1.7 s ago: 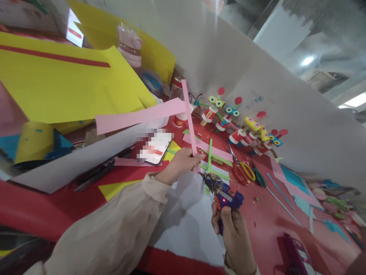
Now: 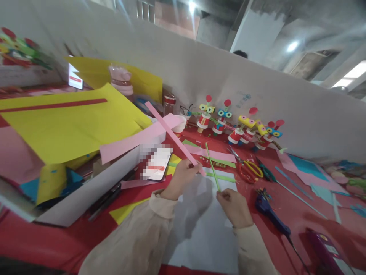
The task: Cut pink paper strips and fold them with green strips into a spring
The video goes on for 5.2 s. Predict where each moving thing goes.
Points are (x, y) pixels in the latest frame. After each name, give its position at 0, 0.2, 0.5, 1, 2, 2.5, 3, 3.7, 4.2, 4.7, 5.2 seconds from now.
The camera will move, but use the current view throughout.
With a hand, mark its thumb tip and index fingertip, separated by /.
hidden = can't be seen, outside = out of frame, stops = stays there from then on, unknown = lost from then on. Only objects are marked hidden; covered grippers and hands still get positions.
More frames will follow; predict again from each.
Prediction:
narrow pink paper strip: (175, 138) (171, 141) (175, 145) (181, 147) (184, 149) (184, 149) (183, 157) stops
narrow green paper strip: (213, 168) (232, 153) (243, 159) (234, 160) (235, 155) (236, 154) (228, 147) stops
left hand: (201, 166)/(202, 171) (203, 164)/(203, 170) (204, 164)/(204, 170) (207, 170)/(206, 174) (209, 170)/(207, 177) (210, 179)/(210, 178) (211, 175)/(209, 175) (211, 175)/(210, 176) (213, 175)/(212, 176) (214, 175)/(213, 173) (215, 175)/(214, 176)
right hand: (216, 192)/(219, 202) (225, 182)/(227, 190) (217, 169)/(217, 175) (213, 174)/(210, 174) (210, 175)/(211, 177) (210, 176)/(210, 178) (215, 173)/(213, 178) stops

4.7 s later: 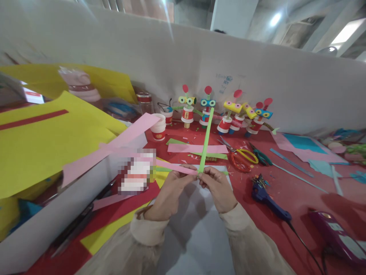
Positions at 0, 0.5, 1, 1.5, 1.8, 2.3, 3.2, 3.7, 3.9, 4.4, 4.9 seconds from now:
narrow pink paper strip: (156, 161) (157, 162) (154, 161) (152, 161) (155, 164) (252, 223) (244, 163) (223, 146) (224, 144) (216, 128) (214, 121)
narrow green paper strip: (206, 141) (208, 139) (209, 137) (209, 137) (209, 136) (204, 136) (183, 130) (165, 149) (163, 150) (153, 158) (147, 164)
right hand: (198, 174)/(200, 177) (198, 173)/(200, 178) (198, 175)/(200, 177) (199, 174)/(200, 176) (199, 174)/(201, 176) (196, 177)/(198, 177) (199, 174)/(197, 174) (202, 173)/(201, 173) (203, 172)/(203, 171) (199, 174)/(198, 178) (200, 174)/(199, 175)

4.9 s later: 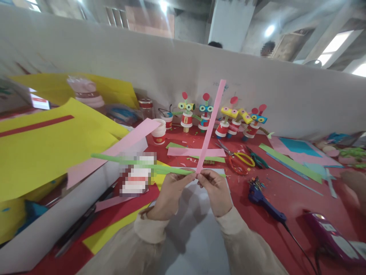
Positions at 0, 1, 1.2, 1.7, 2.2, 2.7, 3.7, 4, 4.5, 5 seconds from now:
narrow pink paper strip: (211, 126) (207, 132) (204, 137) (201, 140) (199, 141) (190, 141) (164, 157) (164, 162) (159, 167) (160, 167)
narrow green paper strip: (149, 166) (152, 166) (150, 166) (122, 177) (270, 225) (251, 174) (219, 142) (213, 147) (211, 128) (205, 139)
left hand: (198, 173)/(198, 178) (196, 174)/(196, 181) (197, 176)/(197, 179) (196, 178)/(195, 175) (197, 179)/(193, 175) (196, 176)/(194, 170) (199, 178)/(197, 178) stops
right hand: (198, 176)/(197, 177) (198, 175)/(196, 176) (199, 175)/(197, 176) (198, 176)/(198, 177) (195, 178)/(196, 177) (197, 175)/(195, 176) (199, 173)/(200, 182) (213, 166)/(209, 179) (196, 177)/(194, 177) (197, 177)/(195, 179)

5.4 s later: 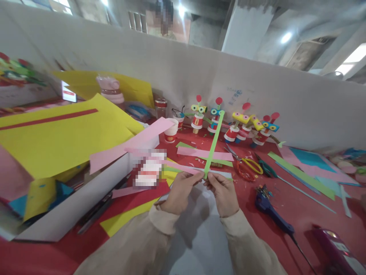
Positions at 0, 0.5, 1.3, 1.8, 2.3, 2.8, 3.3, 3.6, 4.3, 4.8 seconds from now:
narrow pink paper strip: (170, 164) (168, 164) (167, 163) (168, 162) (148, 175) (264, 196) (256, 182) (251, 169) (251, 174) (243, 166)
narrow green paper strip: (214, 144) (214, 138) (216, 137) (221, 138) (213, 142) (209, 139) (205, 140) (194, 139) (193, 134) (179, 138)
left hand: (205, 172)/(204, 179) (206, 173)/(205, 177) (206, 172)/(206, 177) (209, 179)/(211, 179) (206, 178)/(205, 181) (207, 176)/(204, 177) (204, 173)/(202, 176) (204, 174)/(201, 177) (205, 173)/(201, 178) (206, 177)/(202, 177)

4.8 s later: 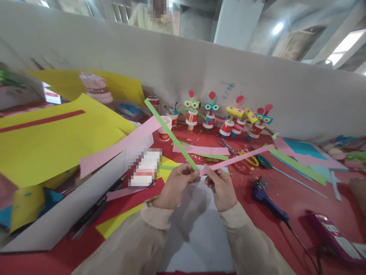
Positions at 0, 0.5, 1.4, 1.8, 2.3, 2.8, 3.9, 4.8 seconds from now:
narrow pink paper strip: (238, 159) (233, 146) (218, 136) (218, 136) (213, 139) (204, 138) (200, 135) (177, 166)
narrow green paper strip: (172, 135) (175, 150) (164, 157) (163, 159) (161, 157) (264, 195) (251, 175) (257, 233)
left hand: (201, 172)/(198, 173) (206, 175)/(204, 176) (204, 172)/(204, 174) (203, 173)/(199, 168) (201, 173)/(200, 172) (201, 176)/(198, 172) (199, 169)/(195, 167) (195, 223)/(191, 223)
right hand: (207, 169)/(206, 173) (209, 167)/(207, 173) (204, 171)/(204, 176) (202, 172)/(200, 176) (204, 170)/(202, 172) (201, 173)/(200, 174) (201, 174)/(200, 172) (198, 233)/(197, 225)

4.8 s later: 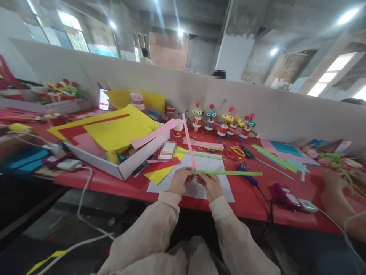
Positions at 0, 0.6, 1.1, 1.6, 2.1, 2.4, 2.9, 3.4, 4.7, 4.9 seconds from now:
narrow pink paper strip: (189, 141) (196, 146) (180, 160) (182, 151) (195, 137) (196, 130) (184, 132) (180, 137) (168, 145) (168, 146)
narrow green paper strip: (228, 173) (231, 173) (227, 172) (226, 168) (239, 149) (238, 136) (221, 131) (214, 130) (203, 131) (202, 131)
left hand: (197, 169)/(195, 171) (198, 176)/(197, 178) (195, 176)/(194, 175) (194, 177)/(192, 173) (208, 160)/(206, 157) (214, 151)/(211, 153) (206, 145)/(203, 149) (203, 147)/(201, 151) (195, 153)/(194, 152) (195, 154)/(194, 153)
right hand: (199, 172)/(198, 173) (199, 176)/(198, 178) (197, 177)/(196, 180) (200, 201)/(197, 203) (209, 198)/(207, 191) (214, 152)/(212, 155) (206, 146)/(204, 151) (204, 148)/(204, 153) (195, 154)/(195, 154) (195, 154)/(195, 155)

